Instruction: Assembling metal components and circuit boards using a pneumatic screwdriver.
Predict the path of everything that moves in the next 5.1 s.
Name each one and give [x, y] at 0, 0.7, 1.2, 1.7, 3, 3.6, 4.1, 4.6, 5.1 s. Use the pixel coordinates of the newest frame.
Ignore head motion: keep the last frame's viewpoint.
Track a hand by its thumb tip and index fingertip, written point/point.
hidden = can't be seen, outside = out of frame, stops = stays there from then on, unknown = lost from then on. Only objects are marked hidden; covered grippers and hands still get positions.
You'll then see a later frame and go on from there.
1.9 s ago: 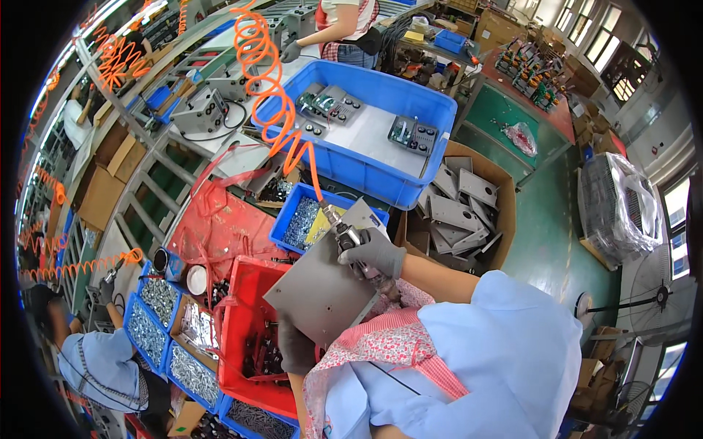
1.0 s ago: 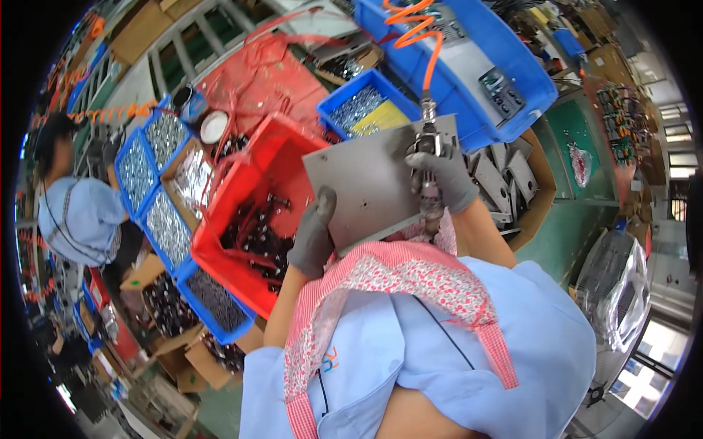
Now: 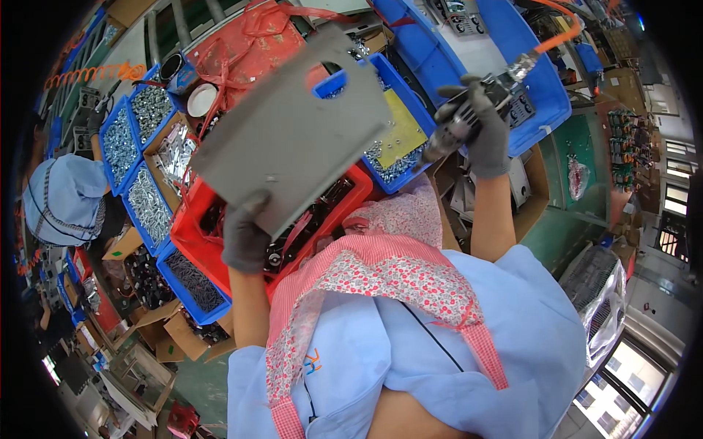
pneumatic screwdriver with orange coiled hose: [467, 119] [398, 79] [384, 76] [377, 88] [443, 177] [520, 220] [433, 250] [481, 238] [478, 238]
grey metal panel with round hole: [291, 134] [253, 143] [265, 146] [271, 150] [329, 164] [357, 148] [488, 208] [464, 213] [489, 193]
left hand: [260, 198]/[263, 176] [246, 205]/[248, 189] [249, 205]/[257, 194] [262, 200]/[266, 188] [328, 207]/[323, 188] [335, 217]/[336, 189] [466, 209]/[465, 192] [461, 216]/[458, 213] [476, 211]/[474, 207]
right hand: [471, 89]/[465, 81] [383, 70]/[389, 60] [361, 82]/[368, 72] [358, 90]/[370, 93] [459, 170]/[445, 122] [471, 216]/[483, 197] [396, 308]/[415, 274] [462, 256]/[477, 238] [456, 244]/[471, 225]

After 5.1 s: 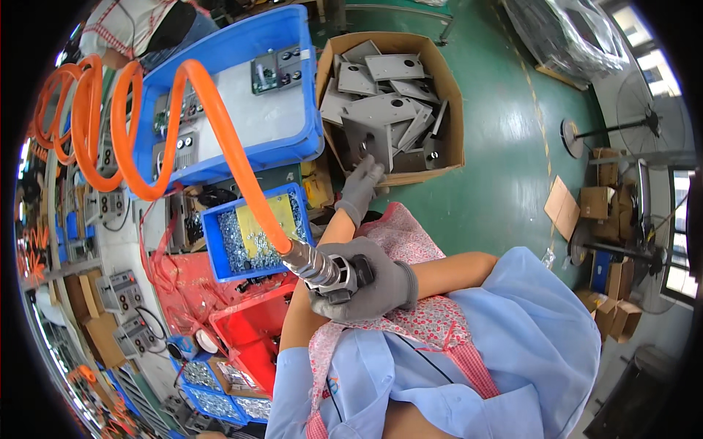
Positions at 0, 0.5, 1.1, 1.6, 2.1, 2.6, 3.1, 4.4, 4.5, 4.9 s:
pneumatic screwdriver with orange coiled hose: [335, 274] [297, 264] [261, 256] [272, 213] [254, 217] [267, 244] [263, 263] [278, 258] [271, 261] [263, 259]
stack of grey metal panels: [155, 229] [155, 229] [155, 229] [163, 217] [175, 237] [188, 272] [216, 301] [265, 344] stops
grey metal panel with round hole: hidden hidden [141, 250] [155, 222] [164, 238] [180, 278] [210, 316] [269, 352] stops
red plastic strap: hidden hidden [152, 262] [175, 229] [181, 252] [192, 291] [183, 337] [209, 414] stops
left hand: [379, 167]/[379, 161] [318, 254]/[317, 234] [193, 276]/[190, 270] [169, 234]/[178, 229] [175, 255]/[175, 248] [194, 290]/[193, 285] [234, 340]/[222, 326] [210, 357]/[217, 356] [210, 349]/[215, 347] [240, 330]/[245, 323]
right hand: [320, 310]/[311, 286] [286, 284]/[274, 265] [247, 255]/[241, 247] [266, 219]/[264, 212] [247, 234]/[247, 223] [261, 254]/[257, 244] [251, 272]/[241, 260] [274, 267]/[266, 258] [269, 271]/[263, 262] [264, 270]/[260, 261]

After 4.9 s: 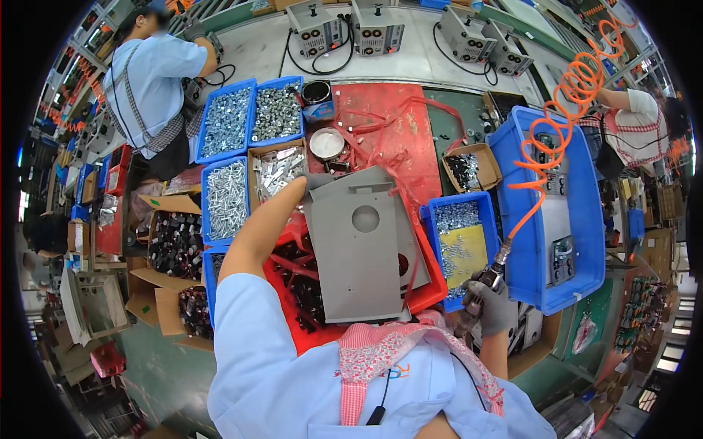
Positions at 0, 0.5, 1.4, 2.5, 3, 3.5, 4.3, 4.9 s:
pneumatic screwdriver with orange coiled hose: [483, 285] [482, 291] [483, 310] [491, 293] [492, 299] [488, 310] [496, 310] [494, 311]
long tangled red plastic strap: [379, 121] [350, 113] [389, 167] [174, 177] [220, 378] outside [253, 333] hidden
left hand: [341, 192]/[344, 195] [349, 123]/[347, 125] [393, 182]/[406, 173] [126, 149]/[108, 127] unknown
right hand: [474, 285]/[477, 278] [472, 287]/[475, 280] [473, 305]/[477, 299] [484, 288]/[487, 281] [489, 290]/[488, 279] [482, 300]/[480, 290] [492, 303]/[491, 290] [491, 301]/[489, 291]

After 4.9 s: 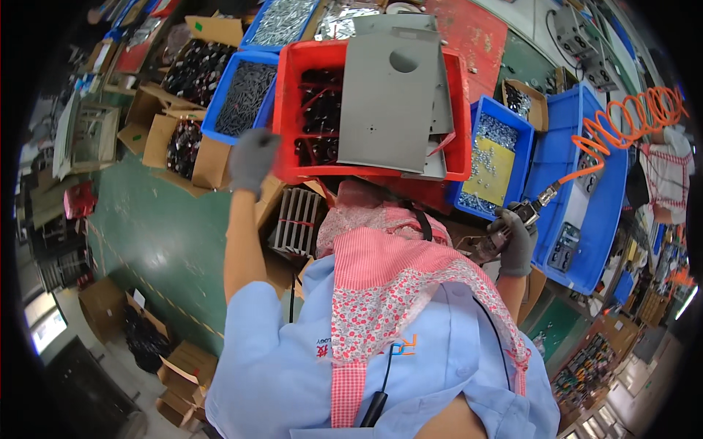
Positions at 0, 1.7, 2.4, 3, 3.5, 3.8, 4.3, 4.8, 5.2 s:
pneumatic screwdriver with orange coiled hose: [507, 228] [506, 206] [511, 203] [502, 198] [501, 202] [507, 219] [522, 223] [503, 198] [539, 220]
grey metal panel with round hole: [388, 101] [388, 101] [388, 101] [388, 101] [388, 101] [385, 102] [453, 96] [450, 115] [491, 178]
red plastic strap: [442, 144] [263, 153] [266, 112] [155, 140] hidden hidden hidden hidden hidden
left hand: [273, 141]/[267, 141] [214, 220]/[211, 225] [326, 103]/[322, 102] [124, 188]/[132, 186] [277, 122]/[276, 124] [361, 120]/[333, 115] [391, 135]/[382, 119] [421, 158]/[452, 149] [334, 96]/[330, 96]
right hand: [510, 214]/[510, 205] [507, 191]/[508, 187] [507, 192]/[509, 187] [499, 183]/[502, 178] [496, 189]/[499, 182] [501, 209]/[505, 203] [514, 220]/[518, 203] [505, 179]/[504, 158] [533, 219]/[541, 195]

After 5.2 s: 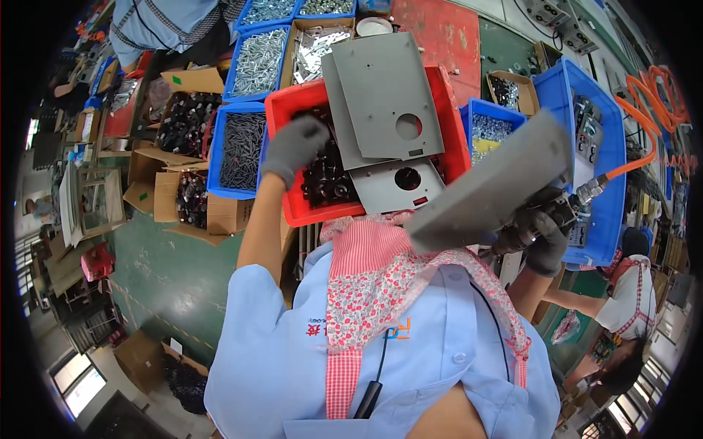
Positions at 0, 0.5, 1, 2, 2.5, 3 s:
pneumatic screwdriver with orange coiled hose: [544, 219] [509, 217] [503, 229] [503, 196] [499, 207] [500, 209]
grey metal panel with round hole: [492, 187] [458, 199] [447, 200] [437, 175] [439, 186] [447, 180]
small black knob part: hidden [316, 152] [326, 172] hidden hidden hidden
left hand: [328, 137]/[324, 136] [320, 173]/[321, 166] [332, 184]/[328, 170] [390, 182]/[396, 176] [410, 160]/[416, 175] [430, 184]/[433, 177]
right hand: [538, 220]/[542, 194] [512, 204]/[511, 193] [507, 214]/[509, 204] [493, 189]/[496, 183] [497, 193]/[496, 190] [500, 189]/[498, 186]

